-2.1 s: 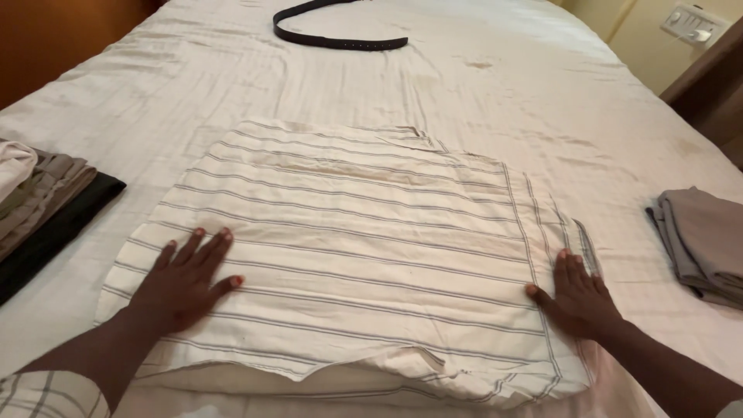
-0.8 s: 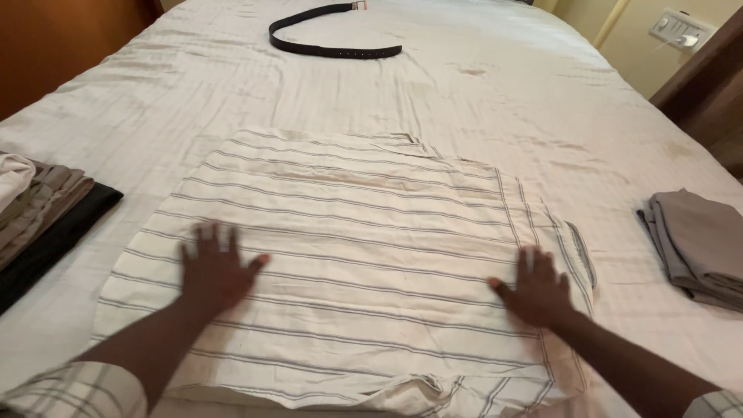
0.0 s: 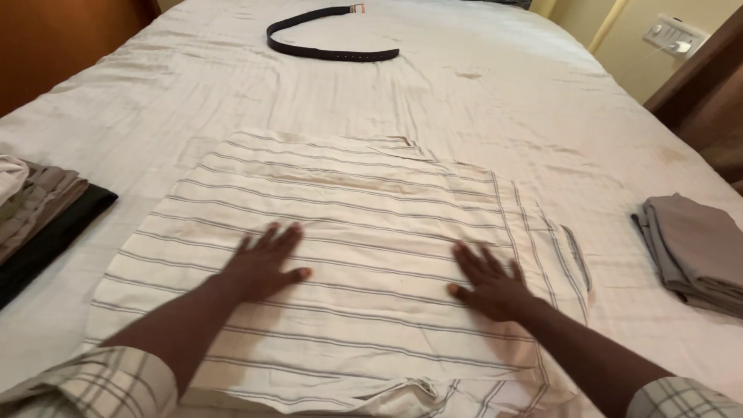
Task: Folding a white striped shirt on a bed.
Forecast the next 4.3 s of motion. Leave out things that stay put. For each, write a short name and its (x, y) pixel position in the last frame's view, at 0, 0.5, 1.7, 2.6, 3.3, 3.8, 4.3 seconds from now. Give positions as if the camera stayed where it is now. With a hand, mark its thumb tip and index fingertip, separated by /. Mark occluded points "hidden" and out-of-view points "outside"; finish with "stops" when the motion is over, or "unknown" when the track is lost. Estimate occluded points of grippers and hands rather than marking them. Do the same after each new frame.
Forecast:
left hand: (310, 277)/(305, 232) (232, 278)/(215, 238) (215, 314)/(197, 270) (327, 383)/(353, 335) (264, 353)/(271, 282) (237, 337)/(232, 272) (323, 362)/(335, 307)
right hand: (444, 293)/(448, 252) (494, 286)/(529, 255) (526, 327)/(559, 279) (435, 399)/(405, 348) (486, 340)/(482, 286) (507, 323)/(527, 274) (457, 366)/(403, 335)

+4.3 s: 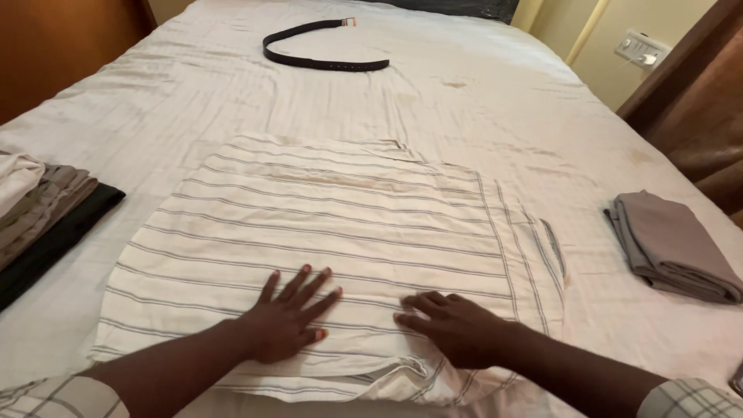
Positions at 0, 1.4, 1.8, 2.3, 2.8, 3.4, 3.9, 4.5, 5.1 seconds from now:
left hand: (321, 339)/(331, 291) (163, 312)/(126, 309) (206, 274)/(210, 269) (334, 356)/(351, 324) (317, 347)/(329, 295) (345, 353)/(362, 299) (322, 344)/(342, 303) (325, 345)/(343, 306) (331, 342)/(308, 322)
right hand: (445, 339)/(394, 311) (531, 333)/(565, 325) (484, 306)/(495, 292) (422, 341)/(403, 312) (438, 350)/(416, 291) (444, 349)/(402, 286) (433, 331)/(436, 319) (459, 330)/(524, 349) (455, 356)/(458, 334)

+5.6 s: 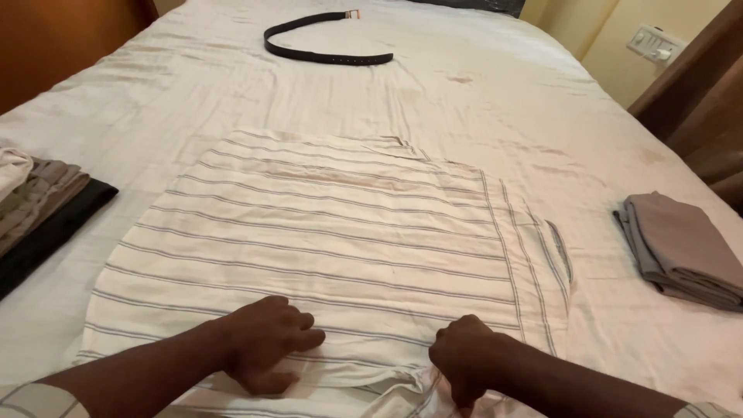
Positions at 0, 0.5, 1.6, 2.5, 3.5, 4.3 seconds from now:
white striped shirt: (337, 274) (333, 274) (331, 276) (333, 246) (336, 245) (334, 240)
left hand: (292, 380)/(302, 345) (268, 356)/(289, 337) (287, 353)/(296, 336) (194, 276)/(191, 271) (162, 243)/(126, 231) (159, 239)/(146, 227)
right hand: outside/(470, 378) (518, 378)/(517, 361) (519, 367)/(504, 355) (507, 288)/(515, 288) (507, 275)/(508, 261) (500, 252)/(510, 255)

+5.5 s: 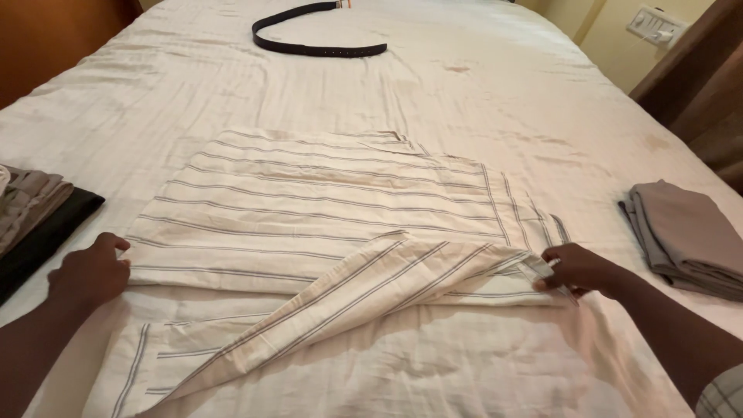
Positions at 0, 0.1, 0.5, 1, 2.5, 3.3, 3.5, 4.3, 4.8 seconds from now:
left hand: (129, 262)/(119, 244) (122, 261)/(112, 251) (124, 266)/(105, 242) (252, 278)/(241, 250) (240, 290)/(257, 262) (324, 297)/(326, 258) (354, 289)/(354, 245) (423, 255)/(427, 237) (402, 235)/(414, 213)
right hand: (533, 280)/(541, 267) (545, 287)/(553, 268) (557, 281)/(563, 282) (549, 279)/(555, 275) (496, 283)/(488, 249) (541, 261)/(541, 256) (542, 263)/(535, 252) (529, 271)/(528, 263) (544, 266)/(551, 269)

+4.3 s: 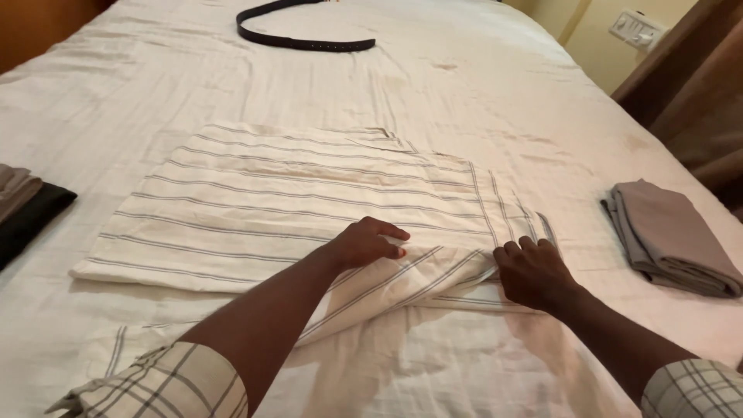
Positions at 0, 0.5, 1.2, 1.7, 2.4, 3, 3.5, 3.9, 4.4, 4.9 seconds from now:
left hand: (401, 255)/(407, 237) (381, 234)/(394, 213) (285, 331)/(296, 316) (185, 218)/(168, 213) (135, 236)/(106, 263) (116, 231)/(105, 260) (99, 234)/(93, 260) (92, 240)/(86, 244) (80, 251)/(103, 242) (100, 248)/(95, 243)
right hand: (506, 271)/(506, 263) (522, 266)/(528, 269) (513, 265)/(513, 259) (503, 271)/(510, 271) (505, 272)/(510, 272) (510, 274)/(518, 266) (532, 301)/(533, 284) (542, 312)/(545, 302) (548, 312)/(554, 309) (434, 256)/(442, 261)

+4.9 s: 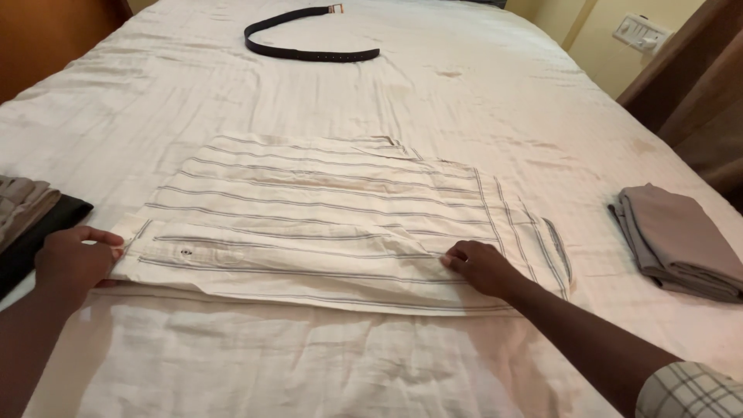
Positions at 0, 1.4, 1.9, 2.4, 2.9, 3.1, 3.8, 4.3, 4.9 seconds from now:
left hand: (119, 253)/(114, 248) (105, 242)/(118, 241) (116, 243)/(121, 242) (118, 233)/(118, 229) (119, 234)/(117, 235) (119, 236)/(116, 237) (121, 228)/(119, 232) (130, 251)/(123, 247) (126, 250)/(109, 251)
right hand: (444, 257)/(452, 263) (403, 217)/(405, 216) (418, 258)/(406, 227) (376, 358)/(354, 327) (364, 356)/(361, 295) (375, 331)/(381, 290) (384, 305)/(388, 281) (415, 314)/(423, 298) (494, 346)/(484, 293)

